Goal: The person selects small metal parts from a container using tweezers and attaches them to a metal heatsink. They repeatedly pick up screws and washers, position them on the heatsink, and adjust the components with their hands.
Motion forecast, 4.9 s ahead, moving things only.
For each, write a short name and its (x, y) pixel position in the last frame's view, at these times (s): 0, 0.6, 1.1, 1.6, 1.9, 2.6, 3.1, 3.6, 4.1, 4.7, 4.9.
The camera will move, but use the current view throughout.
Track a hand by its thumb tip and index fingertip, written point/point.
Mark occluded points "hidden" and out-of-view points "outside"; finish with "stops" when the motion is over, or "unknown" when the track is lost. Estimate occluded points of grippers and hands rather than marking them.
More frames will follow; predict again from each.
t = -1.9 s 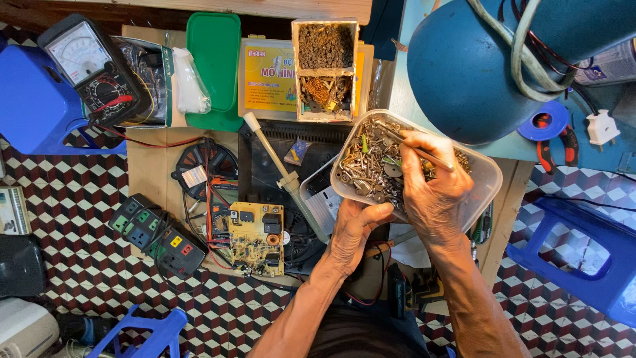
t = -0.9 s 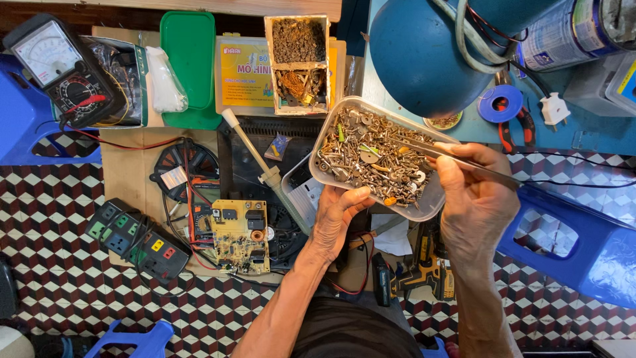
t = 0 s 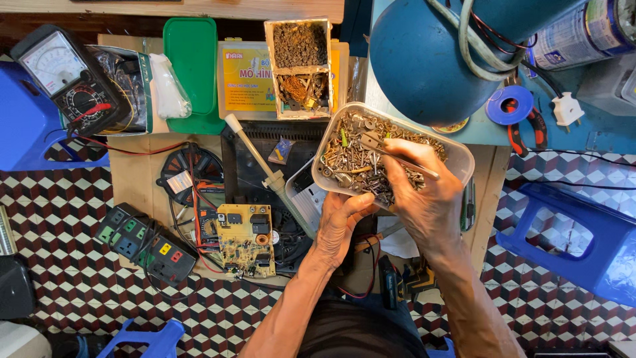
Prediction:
clear plastic tub of screws and washers: (392, 162) (389, 162) (391, 161) (391, 161) (392, 162) (390, 161) (387, 162) (393, 163) (403, 183) (443, 280) (475, 255)
metal tweezers: (401, 161) (437, 170) (400, 165) (418, 166) (396, 142) (421, 143) (447, 151) (478, 163) (535, 204) (616, 288) (618, 292)
small metal screw: hidden hidden hidden hidden hidden hidden (380, 134) (402, 139) (456, 164) (543, 236) (546, 238)
left hand: (365, 200)/(361, 172) (366, 198)/(367, 175) (365, 200)/(365, 172) (365, 199)/(365, 172) (366, 198)/(365, 173) (367, 198)/(366, 174) (368, 197)/(367, 170) (368, 198)/(356, 164) (363, 198)/(361, 173) (401, 281)/(388, 249) (437, 260)/(421, 235)
right hand: (389, 162)/(395, 146) (423, 168)/(435, 157) (376, 159)/(381, 144) (400, 162)/(404, 150) (383, 140)/(390, 131) (411, 137)/(422, 132) (452, 152)/(460, 146) (477, 163)/(493, 154) (542, 204)/(553, 196) (622, 288)/(626, 281) (620, 291)/(627, 285)

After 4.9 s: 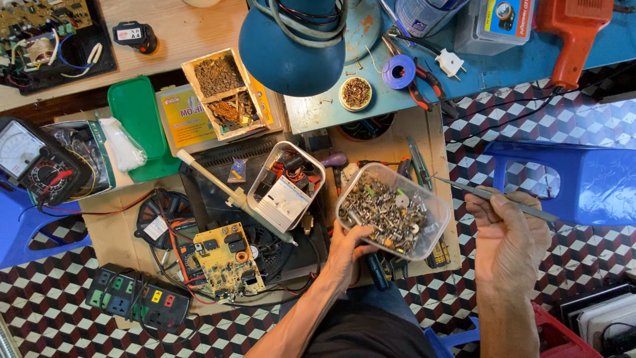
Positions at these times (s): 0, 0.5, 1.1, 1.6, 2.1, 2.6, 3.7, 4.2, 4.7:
clear plastic tub of screws and washers: (392, 211) (371, 176) (360, 194) stops
metal tweezers: (500, 200) (445, 164) (404, 178) (341, 234) (337, 268) (311, 253) (325, 214) (323, 210) (313, 239)
small metal screw: (435, 176) (382, 152) (344, 181) (290, 253) (257, 257) (273, 249) (291, 211) (288, 210) (283, 226)
left hand: (368, 228)/(359, 214) (355, 197)/(348, 182) (333, 220)/(330, 210) (279, 261)/(293, 242) (240, 269)/(257, 254) (258, 259)/(269, 239) (278, 223)/(290, 207) (269, 222)/(284, 205) (276, 230)/(290, 220)
right hand: (500, 198)/(504, 192) (441, 161)/(453, 155) (399, 177)/(407, 170) (340, 236)/(342, 226) (322, 278)/(315, 273) (282, 256)/(279, 244) (300, 215)/(297, 205) (300, 210)/(296, 207) (286, 240)/(284, 230)

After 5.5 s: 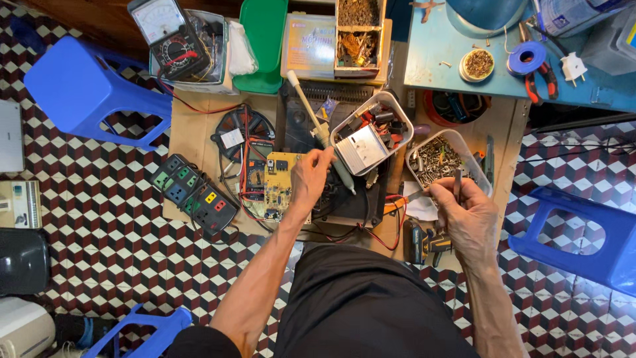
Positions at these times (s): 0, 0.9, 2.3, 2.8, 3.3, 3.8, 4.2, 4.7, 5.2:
metal tweezers: (457, 189) (462, 186) (464, 178) (452, 201) (456, 171) (460, 174) (457, 177) (478, 166) (491, 165)
finned aluminium heatsink: (362, 149) (372, 135) (387, 152) (405, 155) (412, 162) (413, 166) (415, 164) (430, 154) (435, 160)
left hand: (332, 152)/(332, 158) (375, 163)/(357, 132) (380, 172)/(384, 148) (400, 190)/(390, 146) (402, 186)/(399, 156) (402, 167)/(403, 158) (408, 159)/(403, 155) (452, 78)/(449, 73) (439, 77)/(435, 78)
right hand: (437, 187)/(433, 185) (444, 184)/(437, 186) (446, 178)/(445, 174) (459, 167)/(444, 166) (437, 174)/(431, 172) (440, 174)/(433, 174) (436, 176)/(432, 178) (459, 164)/(451, 168) (478, 165)/(466, 169)

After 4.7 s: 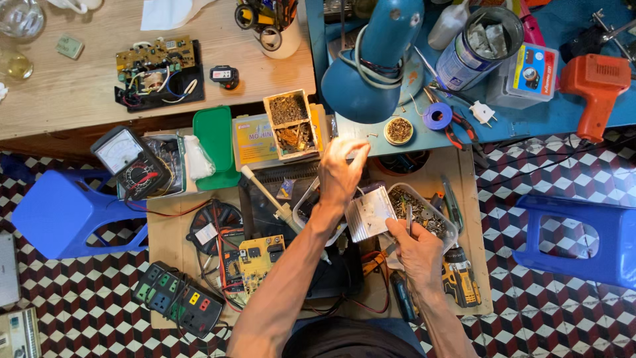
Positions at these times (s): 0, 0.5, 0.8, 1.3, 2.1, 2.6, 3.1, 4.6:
metal tweezers: (409, 221) (424, 214) (402, 202) (407, 239) (415, 239) (411, 249) (426, 269) (403, 223)
finned aluminium heatsink: (371, 214) (381, 212) (364, 211) (334, 219) (308, 226) (308, 227) (316, 229) (316, 229)
left hand: (365, 150)/(362, 145) (360, 145)/(361, 143) (354, 212)/(363, 207) (335, 232)/(334, 221) (309, 237)/(302, 229) (314, 208)/(309, 194) (319, 180)/(324, 177) (363, 228)/(371, 212)
right hand: (391, 223)/(389, 225) (411, 217)/(405, 221) (393, 204)/(388, 210) (403, 222)/(397, 215) (406, 230)/(403, 226) (397, 235)/(391, 234) (413, 249)/(405, 248) (381, 215)/(375, 212)

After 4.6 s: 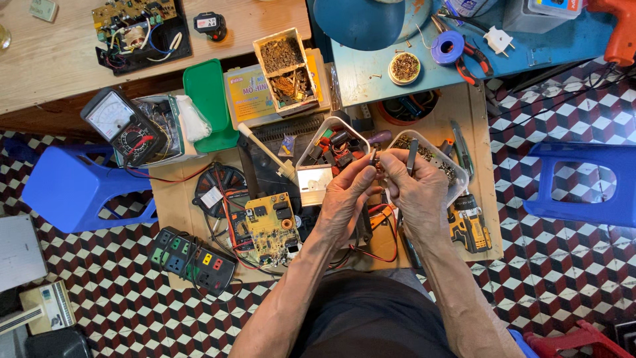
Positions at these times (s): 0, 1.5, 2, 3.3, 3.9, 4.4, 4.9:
metal tweezers: (410, 165) (415, 90) (416, 77) (415, 77) (408, 83) (390, 119) (375, 168)
small black transistor: (373, 155) (384, 78) (387, 73) (386, 75) (382, 81) (367, 112) (354, 149)
left hand: (368, 175)/(376, 158) (384, 89)/(383, 73) (381, 88)/(380, 75) (382, 90)/(380, 64) (379, 94)/(378, 67) (361, 126)/(363, 94) (344, 158)/(350, 133)
right hand: (386, 158)/(380, 156) (401, 78)/(392, 78) (400, 70)/(390, 68) (395, 77)/(391, 79) (392, 80)/(387, 85) (371, 115)/(366, 118) (364, 145)/(354, 144)

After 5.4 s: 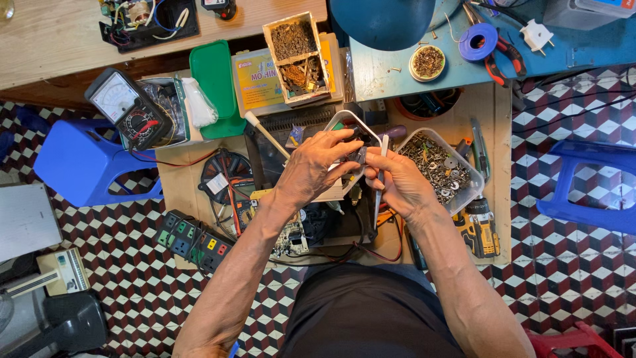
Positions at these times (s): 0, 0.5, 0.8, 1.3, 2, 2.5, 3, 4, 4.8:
metal tweezers: (381, 177) (388, 177) (399, 180) (373, 192) (383, 192) (385, 191) (381, 191) (383, 191) (387, 200)
finned aluminium heatsink: (328, 188) (328, 188) (328, 188) (319, 184) (353, 174) (355, 175) (353, 177) (354, 179) (356, 187)
small black transistor: (362, 155) (342, 143) hidden hidden hidden hidden hidden hidden hidden
left hand: (356, 169)/(360, 141) (341, 154)/(338, 134) (330, 151)/(319, 123) (319, 191)/(317, 185) (354, 197)/(348, 178) (357, 199)/(350, 181) (355, 200)/(348, 179) (363, 199)/(353, 180) (362, 198)/(353, 179)
right hand: (370, 154)/(363, 152) (375, 159)/(373, 154) (385, 168)/(382, 162) (353, 190)/(353, 183) (363, 189)/(365, 184) (365, 188)/(366, 184) (363, 189)/(364, 185) (364, 181)/(373, 191) (369, 192)/(374, 185)

